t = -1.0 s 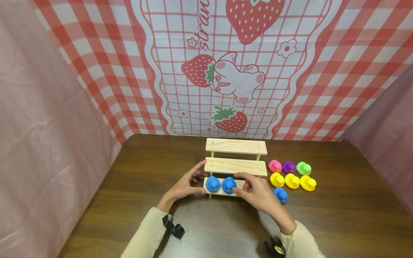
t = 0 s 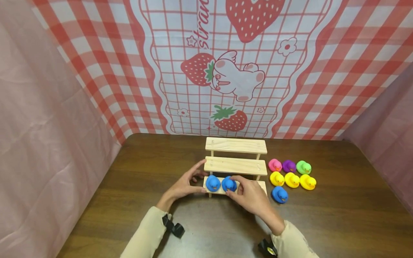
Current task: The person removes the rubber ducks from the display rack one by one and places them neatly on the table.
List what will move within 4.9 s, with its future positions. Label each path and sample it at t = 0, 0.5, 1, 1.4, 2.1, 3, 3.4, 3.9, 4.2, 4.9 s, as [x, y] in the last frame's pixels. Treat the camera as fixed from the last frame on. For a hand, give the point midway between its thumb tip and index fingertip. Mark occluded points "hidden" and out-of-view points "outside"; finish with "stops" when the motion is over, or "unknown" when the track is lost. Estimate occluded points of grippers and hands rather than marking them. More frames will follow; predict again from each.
blue rubber duck: [229, 184] [229, 184] [238, 183] [249, 183] [264, 181] [287, 183] [294, 185] [298, 190] [298, 192] [297, 196]
right hand: [231, 184] [231, 184] [240, 183] [252, 182] [268, 182] [290, 183] [297, 185] [301, 190] [302, 191] [300, 195]

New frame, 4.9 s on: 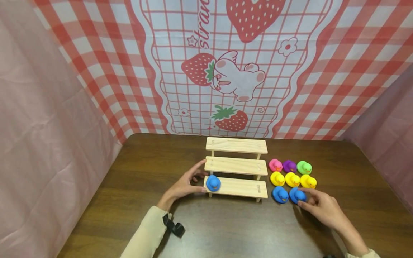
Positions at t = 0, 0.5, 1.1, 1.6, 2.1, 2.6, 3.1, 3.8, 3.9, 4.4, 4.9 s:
right hand: [301, 195] [301, 195] [299, 189] [285, 178] [270, 175] [253, 176] [242, 177] [225, 179] [224, 179] [219, 181] [216, 183]

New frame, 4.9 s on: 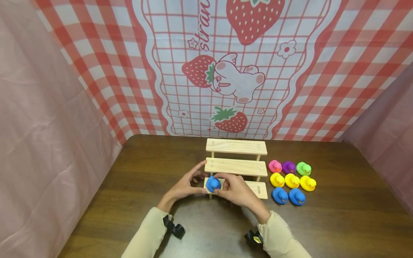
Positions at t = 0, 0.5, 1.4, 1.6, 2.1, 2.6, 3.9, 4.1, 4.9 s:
blue rubber duck: [214, 184] [214, 184] [221, 185] [225, 186] [236, 186] [252, 186] [296, 184] [302, 184] [316, 191]
right hand: [216, 184] [216, 185] [224, 186] [228, 187] [239, 187] [256, 187] [299, 184] [305, 184] [318, 191]

